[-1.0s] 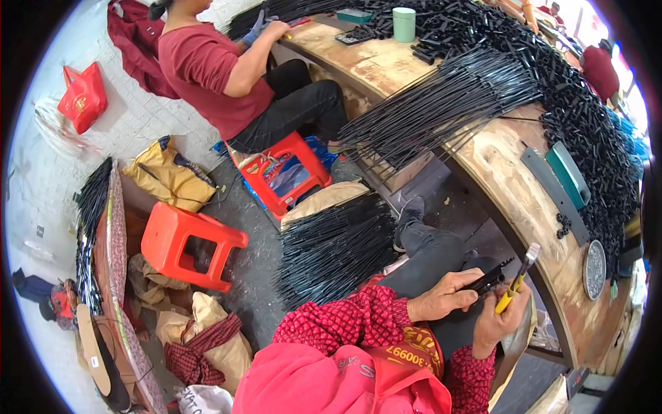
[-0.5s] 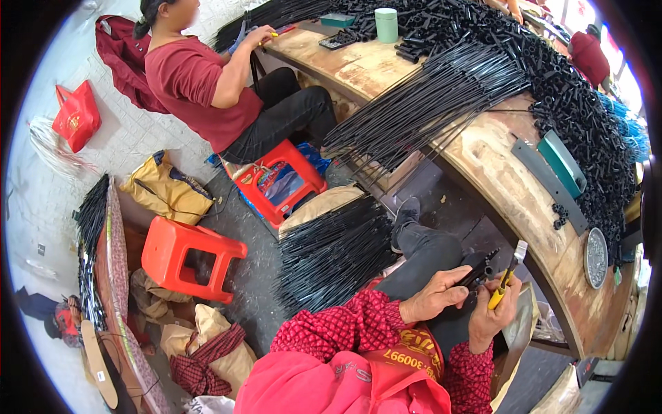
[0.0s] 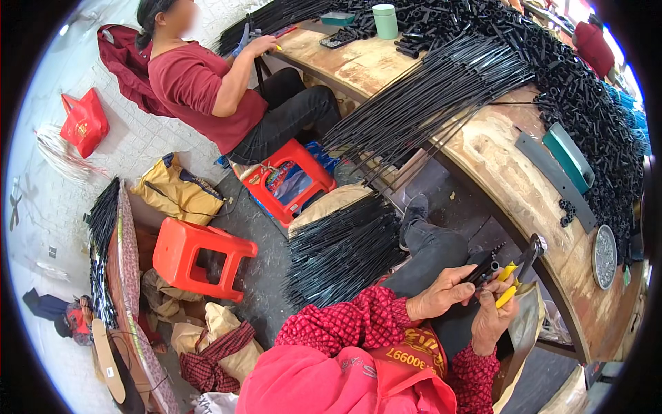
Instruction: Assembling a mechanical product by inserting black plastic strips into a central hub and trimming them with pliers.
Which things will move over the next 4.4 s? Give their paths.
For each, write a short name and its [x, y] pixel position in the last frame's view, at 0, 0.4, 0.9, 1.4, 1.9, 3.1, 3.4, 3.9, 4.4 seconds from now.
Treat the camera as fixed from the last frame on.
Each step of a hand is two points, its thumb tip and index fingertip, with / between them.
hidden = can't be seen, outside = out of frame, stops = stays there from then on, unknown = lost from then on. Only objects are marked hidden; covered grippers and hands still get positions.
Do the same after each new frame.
yellow-handled pliers: [516, 275] [514, 274] [512, 274] [510, 275] [509, 283] [494, 307] [470, 333] [472, 320] [472, 306]
black rib and hub assembly: [483, 271] [480, 273] [480, 274] [478, 275] [475, 272] [461, 302] [450, 285] [456, 274] [465, 257]
left hand: [472, 286]/[485, 282] [469, 289]/[482, 285] [468, 290]/[481, 285] [467, 292]/[478, 287] [463, 295]/[477, 289] [449, 319]/[472, 309] [447, 308]/[472, 289] [462, 300]/[474, 290] [469, 271]/[473, 271]
right hand: [484, 290]/[487, 289] [480, 293]/[483, 293] [481, 292]/[483, 290] [479, 294]/[482, 292] [473, 296]/[477, 297] [461, 327]/[472, 326] [454, 353]/[464, 345] [475, 346]/[481, 326] [466, 332]/[472, 328]

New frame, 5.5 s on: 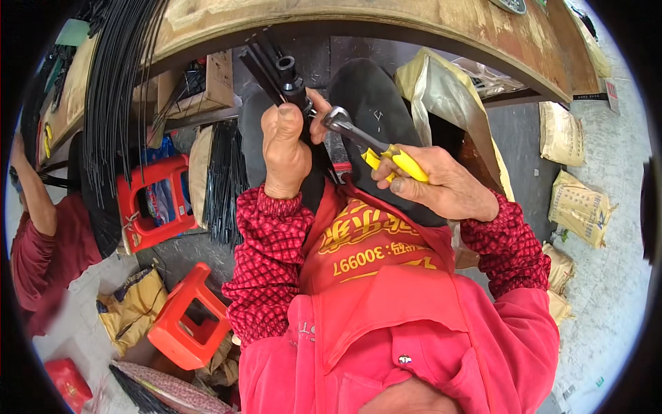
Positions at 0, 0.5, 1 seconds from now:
yellow-handled pliers: [379, 151] [406, 146] [389, 131]
black rib and hub assembly: [294, 93] [331, 96] [305, 82]
left hand: [277, 105]/[325, 106] [325, 111]/[348, 113] [298, 92]/[336, 96]
right hand: [391, 188]/[385, 177] [421, 178]/[429, 179] [402, 166]/[408, 168]

